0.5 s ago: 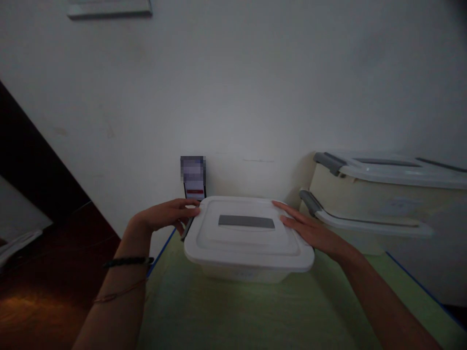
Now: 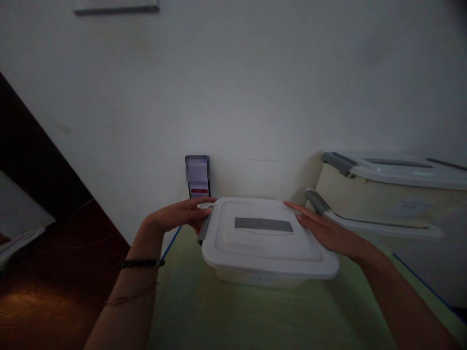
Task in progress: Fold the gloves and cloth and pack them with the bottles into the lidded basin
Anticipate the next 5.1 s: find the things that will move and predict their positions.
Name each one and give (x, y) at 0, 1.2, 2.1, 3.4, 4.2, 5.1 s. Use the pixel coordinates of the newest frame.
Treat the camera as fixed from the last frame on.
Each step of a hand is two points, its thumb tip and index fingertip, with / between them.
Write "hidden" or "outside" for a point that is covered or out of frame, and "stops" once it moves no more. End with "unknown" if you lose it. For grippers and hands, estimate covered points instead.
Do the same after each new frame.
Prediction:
left hand: (215, 211)/(220, 205) (212, 212)/(219, 206) (219, 215)/(217, 200) (234, 188)/(234, 198) (256, 220)/(252, 205) (257, 221)/(252, 206)

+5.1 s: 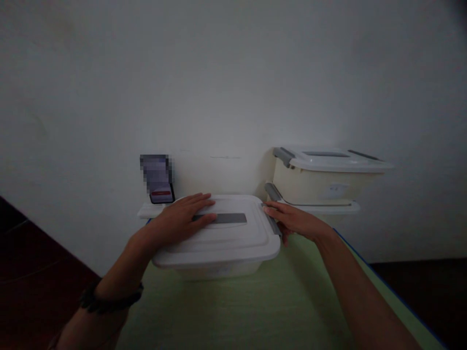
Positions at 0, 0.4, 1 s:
left hand: (213, 218)/(213, 204) (214, 218)/(213, 204) (212, 220)/(216, 218)

